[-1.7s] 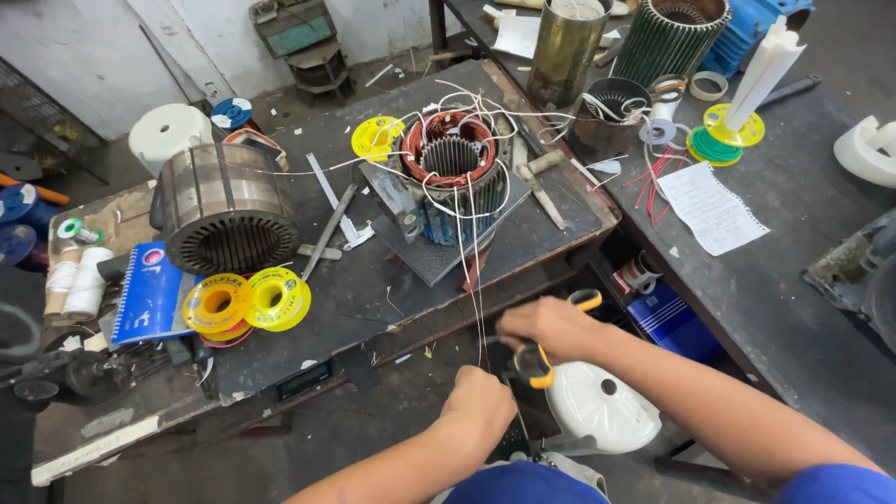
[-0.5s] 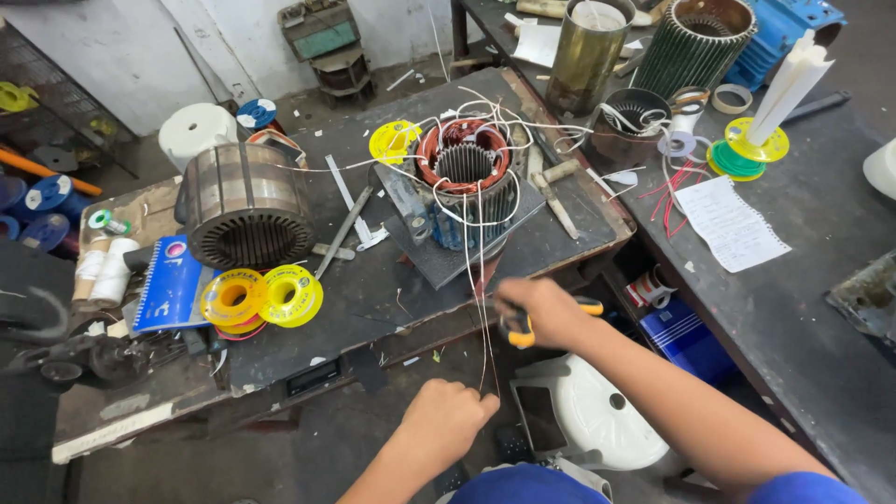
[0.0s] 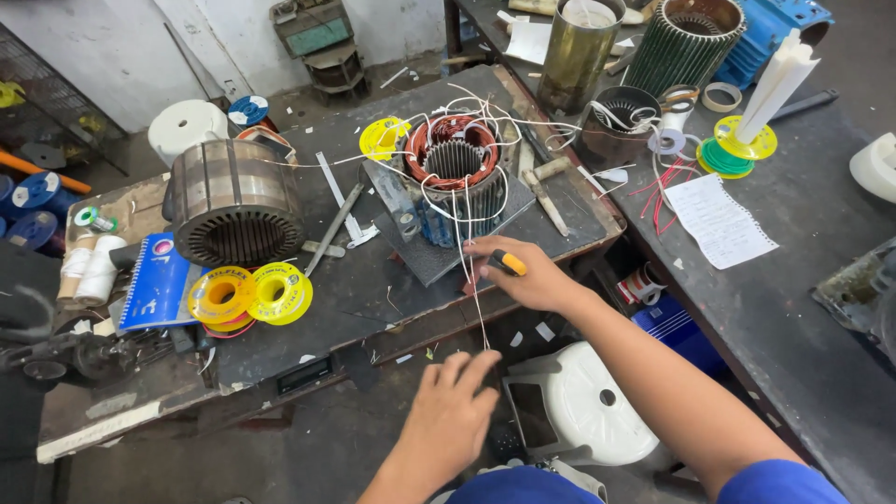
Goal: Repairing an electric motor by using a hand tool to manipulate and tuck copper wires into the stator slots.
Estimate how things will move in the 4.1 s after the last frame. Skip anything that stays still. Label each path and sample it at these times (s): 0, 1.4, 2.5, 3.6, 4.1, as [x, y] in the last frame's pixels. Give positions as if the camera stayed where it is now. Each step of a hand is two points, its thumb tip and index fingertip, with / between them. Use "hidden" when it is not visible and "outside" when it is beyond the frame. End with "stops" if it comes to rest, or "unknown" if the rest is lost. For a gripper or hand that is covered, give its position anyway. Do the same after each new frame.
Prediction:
orange and black scissors: [504, 262] [511, 313] [525, 337] [522, 319] [527, 328]
white-sleeved copper lead wire: [473, 276] [475, 285] [456, 305] [485, 285] [486, 282]
white-sleeved copper lead wire: [465, 273] [465, 273] [465, 273] [463, 289] [454, 296]
left hand: [485, 408]/[484, 403] [501, 402]/[480, 387] [416, 360]/[406, 373] [504, 383]/[498, 385] [497, 392]/[494, 393]
right hand: [481, 267]/[464, 251] [488, 311]/[477, 298] [498, 315]/[494, 316] [522, 320]/[506, 317] [529, 333]/[507, 335]

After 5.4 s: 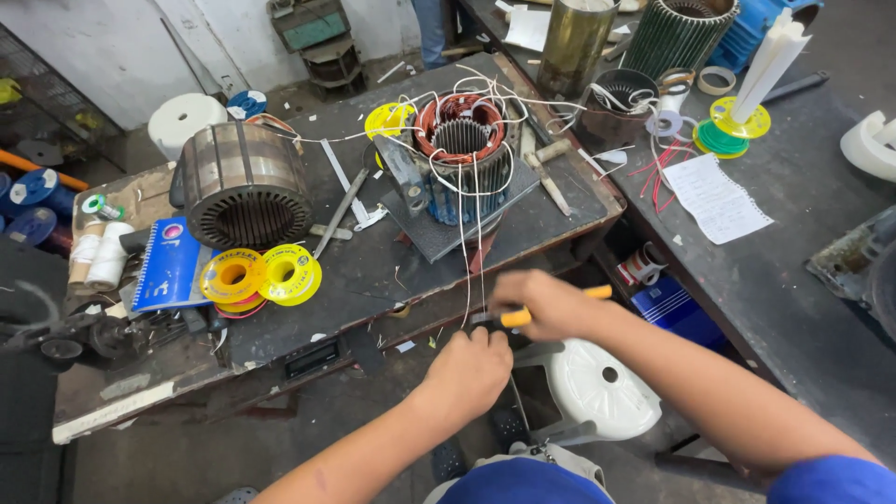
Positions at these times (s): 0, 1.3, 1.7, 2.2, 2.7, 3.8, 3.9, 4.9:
orange and black scissors: [521, 314] [513, 317] [508, 287] [499, 337] [501, 348] [501, 318] [498, 274] [565, 253]
white-sleeved copper lead wire: [482, 259] [473, 258] [469, 256] [458, 252] [462, 252] [462, 256] [463, 255] [464, 226]
left hand: [490, 361]/[492, 357] [476, 375]/[482, 370] [489, 358]/[487, 378] [430, 351]/[426, 367] [468, 367]/[460, 381] [472, 381]/[468, 385] [468, 377]/[465, 384] [388, 258]/[406, 269]
right hand: [524, 322]/[500, 317] [502, 314]/[484, 307] [489, 269]/[486, 269] [467, 316]/[461, 317] [471, 329]/[463, 334] [487, 322]/[483, 318] [475, 269]/[479, 257] [527, 251]/[521, 249]

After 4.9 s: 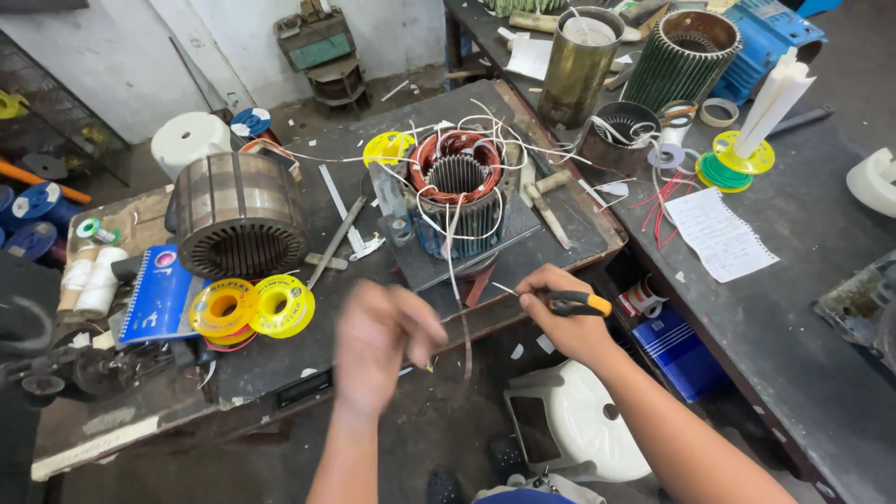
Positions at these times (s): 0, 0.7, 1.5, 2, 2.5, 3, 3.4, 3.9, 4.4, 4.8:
orange and black scissors: [563, 301] [523, 380] [516, 368] [505, 315] [504, 321] [515, 348] [521, 346] [509, 321] [502, 328] [503, 318]
white-sleeved copper lead wire: [455, 284] [467, 292] [468, 295] [475, 287] [480, 286] [471, 293] [462, 291] stops
left hand: [374, 320]/[394, 327] [488, 419]/[508, 396] [492, 409]/[503, 409] [491, 404]/[506, 406] [492, 406]/[506, 404] [489, 408]/[504, 409] [487, 410]/[503, 406] [476, 417]/[498, 408] [478, 414]/[496, 409] [472, 416]/[491, 413]
right hand: [524, 297]/[518, 295] [490, 370]/[490, 375] [499, 370]/[498, 367] [518, 311]/[494, 301] [522, 317]/[501, 312] [512, 354]/[494, 354] [483, 343]/[484, 345] [487, 307]/[482, 309] [479, 310]/[477, 310] [492, 311]/[479, 301]

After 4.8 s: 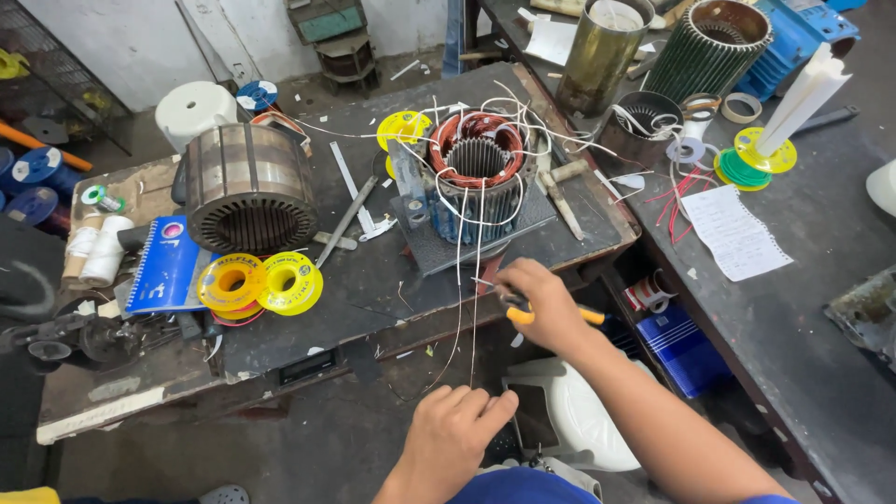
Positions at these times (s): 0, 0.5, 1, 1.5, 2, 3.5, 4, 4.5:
orange and black scissors: [518, 305] [515, 341] [542, 337] [587, 322] [520, 335] [529, 312] [536, 332] [539, 354]
white-sleeved copper lead wire: [477, 277] [470, 277] [402, 231] [483, 282] [484, 276] [493, 276] [479, 276] [479, 275]
left hand: [485, 401]/[505, 399] [470, 410]/[497, 389] [312, 300]/[300, 264] [480, 374]/[487, 358] [480, 406]/[485, 412] [486, 404]/[494, 420] [481, 410]/[490, 426] [476, 408]/[482, 426]
right hand: [508, 297]/[496, 287] [498, 331]/[487, 326] [507, 340]/[505, 341] [533, 304]/[533, 312] [499, 312]/[497, 313] [528, 295]/[520, 290] [503, 315]/[500, 316] [499, 341]/[498, 343]

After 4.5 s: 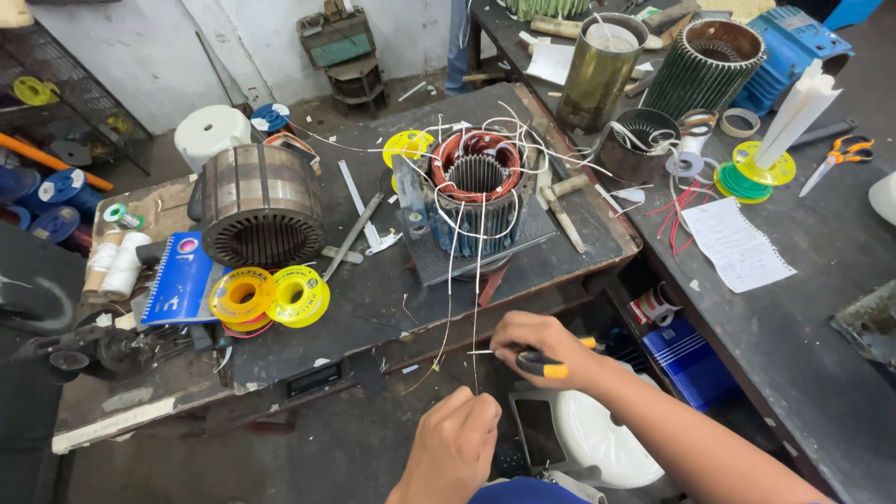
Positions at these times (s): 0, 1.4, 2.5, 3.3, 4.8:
orange and black scissors: [536, 363] [509, 326] [521, 368] [513, 334] [567, 375]
left hand: [476, 417]/[481, 434] [467, 414]/[466, 431] [467, 421]/[469, 427] [468, 421]/[471, 426] [483, 409]/[480, 403]
right hand: [497, 351]/[496, 353] [487, 309]/[482, 310] [485, 357]/[484, 360] [507, 330]/[483, 323] [519, 354]/[516, 355]

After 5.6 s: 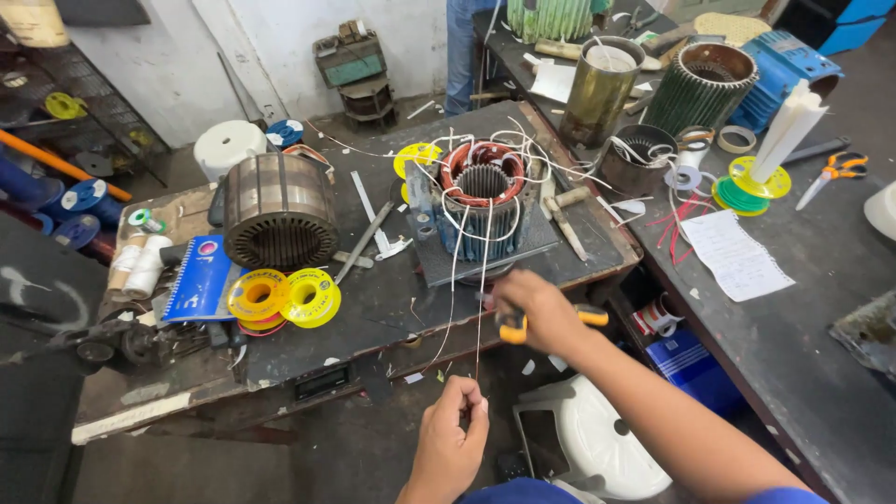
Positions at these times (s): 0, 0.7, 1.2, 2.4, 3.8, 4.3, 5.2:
orange and black scissors: [515, 321] [509, 307] [518, 359] [520, 344] [530, 338] [519, 347] [530, 331]
left hand: [480, 404]/[477, 411] [478, 406]/[475, 411] [475, 402]/[472, 409] [470, 408]/[465, 415] [500, 416]/[507, 414] [478, 390]/[490, 398] [476, 408]/[485, 407]
right hand: [500, 310]/[497, 308] [487, 297]/[486, 298] [484, 335]/[482, 338] [503, 345]/[489, 340] [521, 336]/[509, 332] [507, 339]/[498, 335] [510, 334]/[516, 329]

